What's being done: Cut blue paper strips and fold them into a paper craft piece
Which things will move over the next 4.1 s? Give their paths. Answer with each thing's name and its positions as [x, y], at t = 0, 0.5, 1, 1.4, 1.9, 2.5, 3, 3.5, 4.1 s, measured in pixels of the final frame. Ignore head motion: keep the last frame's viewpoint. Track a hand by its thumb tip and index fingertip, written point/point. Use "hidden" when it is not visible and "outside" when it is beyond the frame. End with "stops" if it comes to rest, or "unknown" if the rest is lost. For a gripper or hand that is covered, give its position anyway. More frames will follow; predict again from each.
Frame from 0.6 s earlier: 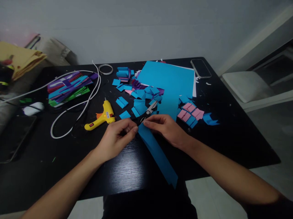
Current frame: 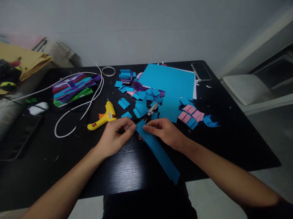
long blue paper strip: [157, 150] [154, 149] [140, 156] [144, 155] [143, 156] stops
left hand: [136, 126]/[134, 132] [137, 126]/[133, 132] [112, 152]/[109, 158] [138, 166]/[146, 156] [138, 165]/[144, 156] [136, 168]/[144, 159] [136, 168]/[143, 158] [136, 167]/[149, 150] [114, 172]/[122, 154]
right hand: [142, 127]/[140, 132] [138, 137]/[139, 142] [157, 149]/[158, 152] [158, 148]/[157, 144] [155, 160]/[147, 160] [153, 162]/[143, 160] [156, 158]/[148, 149] [170, 156]/[166, 143] [170, 155]/[166, 143]

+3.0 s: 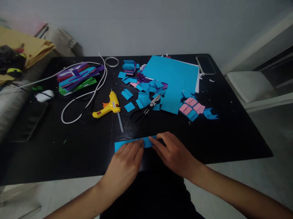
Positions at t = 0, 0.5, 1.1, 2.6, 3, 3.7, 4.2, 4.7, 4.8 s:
long blue paper strip: [142, 142] [143, 142] [142, 143] [149, 101] [150, 110] [155, 141] [146, 138] [142, 135] [142, 135]
left hand: [138, 153]/[144, 145] [138, 153]/[150, 137] [117, 156]/[125, 141] [150, 115]/[146, 118] [151, 121]/[146, 125] [136, 107]/[137, 115] [149, 115]/[145, 121] [146, 112]/[145, 119] [146, 112]/[145, 119]
right hand: [157, 145]/[149, 137] [169, 144]/[167, 133] [170, 143]/[166, 133] [146, 107]/[150, 112] [170, 88]/[170, 92] [154, 104]/[155, 109] [148, 112]/[150, 112] [149, 112]/[150, 109] [149, 112]/[150, 109]

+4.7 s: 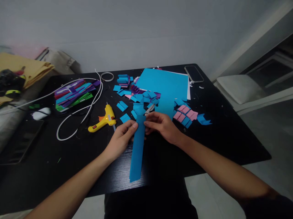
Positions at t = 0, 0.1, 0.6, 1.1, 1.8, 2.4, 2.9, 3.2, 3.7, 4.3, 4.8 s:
long blue paper strip: [138, 148] [138, 148] [135, 152] [127, 157] [131, 160] [126, 159] [124, 160] [125, 158] [123, 160] [123, 163] [124, 163]
left hand: [140, 124]/[140, 130] [140, 124]/[140, 130] [145, 130]/[145, 132] [149, 135]/[143, 139] [145, 131]/[139, 137] [143, 130]/[139, 136] [142, 129]/[139, 134] [142, 130]/[139, 136] stops
right hand: [143, 123]/[144, 120] [143, 124]/[144, 120] [140, 129]/[146, 123] [142, 127]/[145, 127] [141, 129]/[142, 126] [142, 130]/[141, 127] [142, 132]/[141, 127] [142, 132]/[142, 130] stops

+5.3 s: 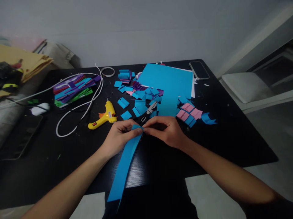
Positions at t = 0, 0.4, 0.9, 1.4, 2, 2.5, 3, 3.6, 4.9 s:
long blue paper strip: [125, 162] [129, 164] [132, 155] [129, 155] [130, 154] [143, 122] [133, 115] [154, 138] [159, 154]
left hand: [143, 129]/[141, 133] [145, 129]/[141, 135] [147, 128]/[146, 132] [147, 129]/[145, 132] [148, 130]/[143, 137] [143, 130]/[139, 134] [116, 107]/[114, 104] [140, 122]/[137, 127] [147, 133]/[141, 139]
right hand: [144, 131]/[143, 128] [144, 129]/[145, 131] [145, 126]/[148, 126] [147, 121]/[150, 123] [143, 125]/[146, 129] [158, 105]/[159, 110] [158, 127]/[156, 129] [140, 132]/[140, 136] [141, 128]/[144, 131]

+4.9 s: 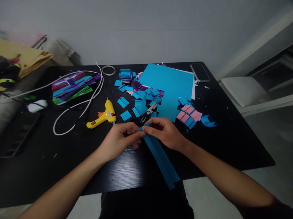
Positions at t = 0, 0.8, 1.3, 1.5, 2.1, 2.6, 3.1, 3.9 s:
long blue paper strip: [159, 155] [163, 152] [161, 155] [161, 155] [162, 154] [160, 155] [159, 154] [150, 147]
left hand: [147, 133]/[140, 140] [141, 131]/[143, 129] [140, 130]/[143, 125] [140, 130]/[144, 126] [139, 131]/[144, 127] [140, 127]/[139, 132] [138, 126]/[137, 130] [123, 144]/[121, 150]
right hand: [141, 129]/[143, 131] [142, 127]/[145, 131] [143, 126]/[144, 130] [143, 126]/[144, 130] [142, 127]/[143, 130] [140, 129]/[142, 131] [139, 132]/[141, 135] [156, 147]/[154, 144]

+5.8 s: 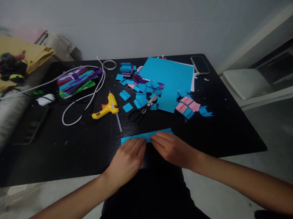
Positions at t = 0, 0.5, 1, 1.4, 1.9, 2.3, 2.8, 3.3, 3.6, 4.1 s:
left hand: [142, 148]/[147, 143] [142, 150]/[147, 144] [144, 154]/[148, 143] [144, 150]/[150, 140] [146, 148]/[152, 142] [147, 147]/[153, 142] [147, 149]/[152, 142] [146, 147]/[152, 141] stops
right hand: [155, 144]/[148, 147] [156, 144]/[150, 143] [162, 146]/[156, 141] [165, 143]/[160, 140] [163, 142]/[159, 142] [159, 142]/[156, 143] [159, 142]/[157, 145] [159, 140]/[158, 144] [160, 139]/[155, 141] [160, 142]/[156, 144]

